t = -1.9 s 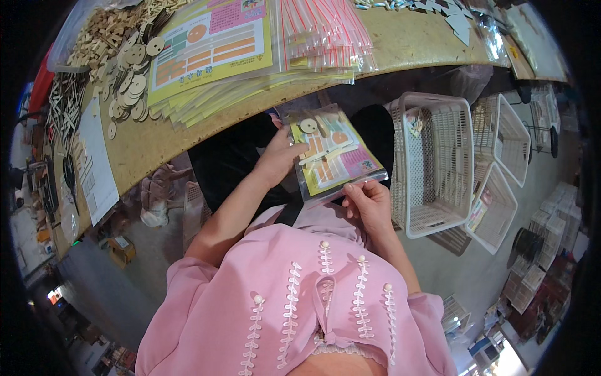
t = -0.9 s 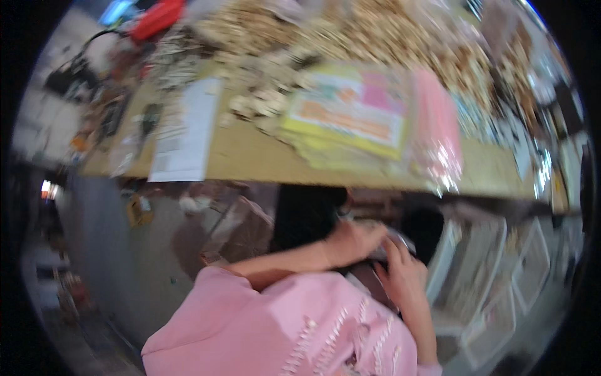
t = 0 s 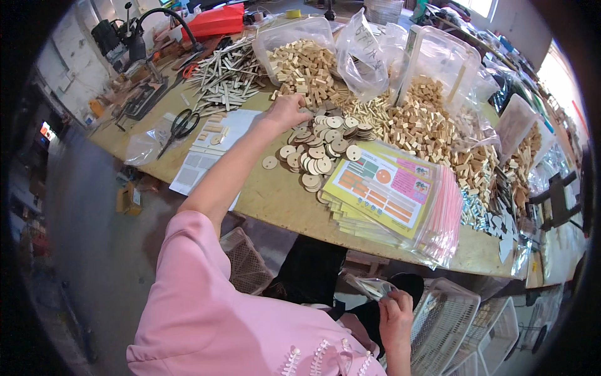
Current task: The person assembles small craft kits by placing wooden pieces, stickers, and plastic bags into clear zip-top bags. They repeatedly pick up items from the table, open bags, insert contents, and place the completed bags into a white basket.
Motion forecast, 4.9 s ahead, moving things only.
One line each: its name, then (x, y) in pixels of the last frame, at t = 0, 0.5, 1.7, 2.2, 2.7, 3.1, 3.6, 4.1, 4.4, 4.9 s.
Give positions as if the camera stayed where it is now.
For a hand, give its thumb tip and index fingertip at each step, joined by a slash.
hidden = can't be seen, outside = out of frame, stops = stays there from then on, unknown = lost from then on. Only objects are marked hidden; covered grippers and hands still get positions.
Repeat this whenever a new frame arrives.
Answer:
filled zip-top craft kit bag: (371, 287) (367, 289) (346, 274) (363, 289) (359, 288) (350, 283) (344, 291) (356, 304) (351, 316) (346, 318)
small gray square piece: (305, 111) (299, 102) (378, 273) hidden hidden hidden hidden hidden hidden hidden
small gray square piece: hidden hidden hidden (306, 123) (327, 136) hidden hidden hidden hidden hidden
left hand: (305, 114)/(300, 107) (298, 105)/(294, 103) (367, 270)/(374, 269) (304, 130)/(306, 125) (318, 143)/(322, 138) (357, 282)/(373, 267) (348, 280)/(351, 281) (381, 302)/(387, 299) (346, 311)/(349, 310) (362, 300)/(362, 300)
right hand: (382, 306)/(384, 301) (381, 307)/(384, 302) (379, 304)/(382, 297) (382, 308)/(384, 305) (382, 307)/(384, 303) (387, 312)/(389, 304) (406, 310)/(410, 302) (391, 307)/(396, 304) (399, 335)/(399, 335) (380, 350)/(377, 351)

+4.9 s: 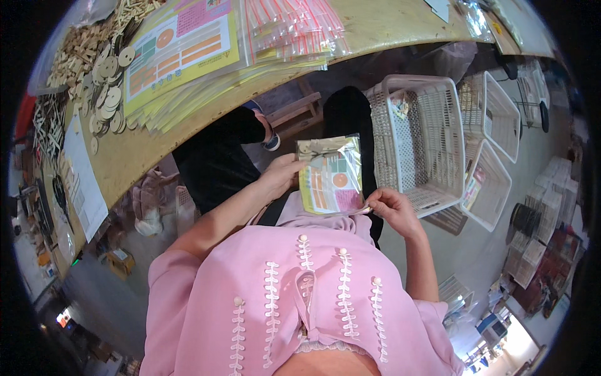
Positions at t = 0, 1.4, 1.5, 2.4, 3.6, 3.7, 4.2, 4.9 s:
filled zip-top craft kit bag: (330, 176) (407, 146) stops
zip-top bag with instruction card: (182, 49) (172, 44) (179, 40) (324, 130) (367, 127) (371, 124) (407, 68) (413, 89)
gray rectangular sheet: hidden hidden hidden hidden outside outside (435, 8) hidden
left hand: (308, 159)/(312, 157) (218, 59)/(214, 41) (208, 59)/(205, 46) (306, 159)/(309, 153) outside outside outside outside
right hand: (370, 202)/(369, 203) (393, 155)/(390, 151) (383, 143)/(378, 139) (314, 150)/(315, 160) (398, 151)/(406, 142) (402, 148)/(410, 139) (432, 96)/(438, 91) (437, 117)/(443, 108)

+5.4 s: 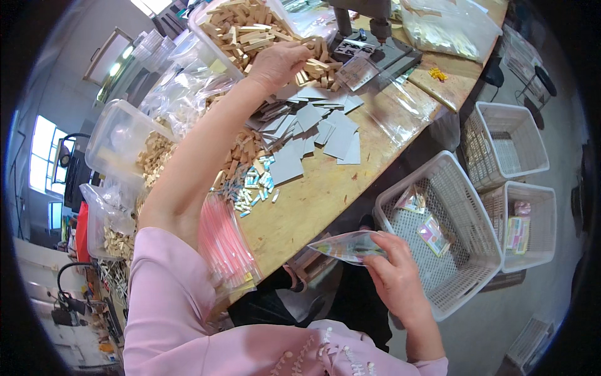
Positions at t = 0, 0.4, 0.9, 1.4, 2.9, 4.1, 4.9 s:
zip-top bag with instruction card: (347, 246) (348, 254) (316, 285) (291, 287) (285, 295) (251, 311) (255, 312)
bunch of long wooden blocks: (306, 49) (307, 49) (311, 293) (310, 291) (290, 305) hidden hidden
left hand: (303, 63)/(306, 58) (305, 57)/(302, 51) (310, 298)/(313, 289) (238, 181)/(241, 170) (266, 192)/(263, 187) (191, 168)/(186, 167) (195, 171)/(187, 163)
right hand: (370, 265)/(371, 259) (368, 273)/(370, 268) (331, 294)/(329, 288) (321, 304)/(318, 300) (311, 310)/(313, 309) (274, 323)/(271, 321) (279, 323)/(275, 321)

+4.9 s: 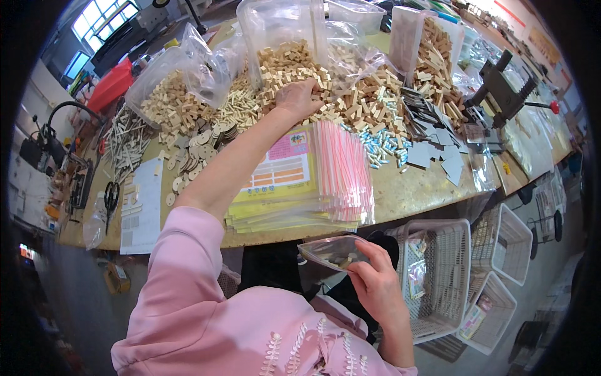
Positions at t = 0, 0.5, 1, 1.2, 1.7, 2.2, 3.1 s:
zip-top bag with instruction card: (332, 254) (333, 256) (331, 252) (320, 254) (309, 255) (305, 253) (290, 270)
bunch of short wooden blocks: (315, 88) (319, 93) (335, 160) (328, 244) (319, 261) (314, 258) hidden
bunch of thin wooden dowels: hidden hidden hidden hidden (257, 103) (256, 101) (298, 262)
left hand: (320, 103)/(314, 91) (319, 105)/(314, 95) (339, 175)/(338, 165) (323, 250)/(330, 234) (250, 108)/(255, 102) (254, 106)/(255, 100) (288, 258)/(293, 247)
right hand: (352, 272)/(354, 268) (352, 273)/(354, 269) (352, 272)/(354, 268) (336, 269)/(339, 265) (330, 274)/(328, 268) (327, 270)/(327, 266) (303, 276)/(303, 271)

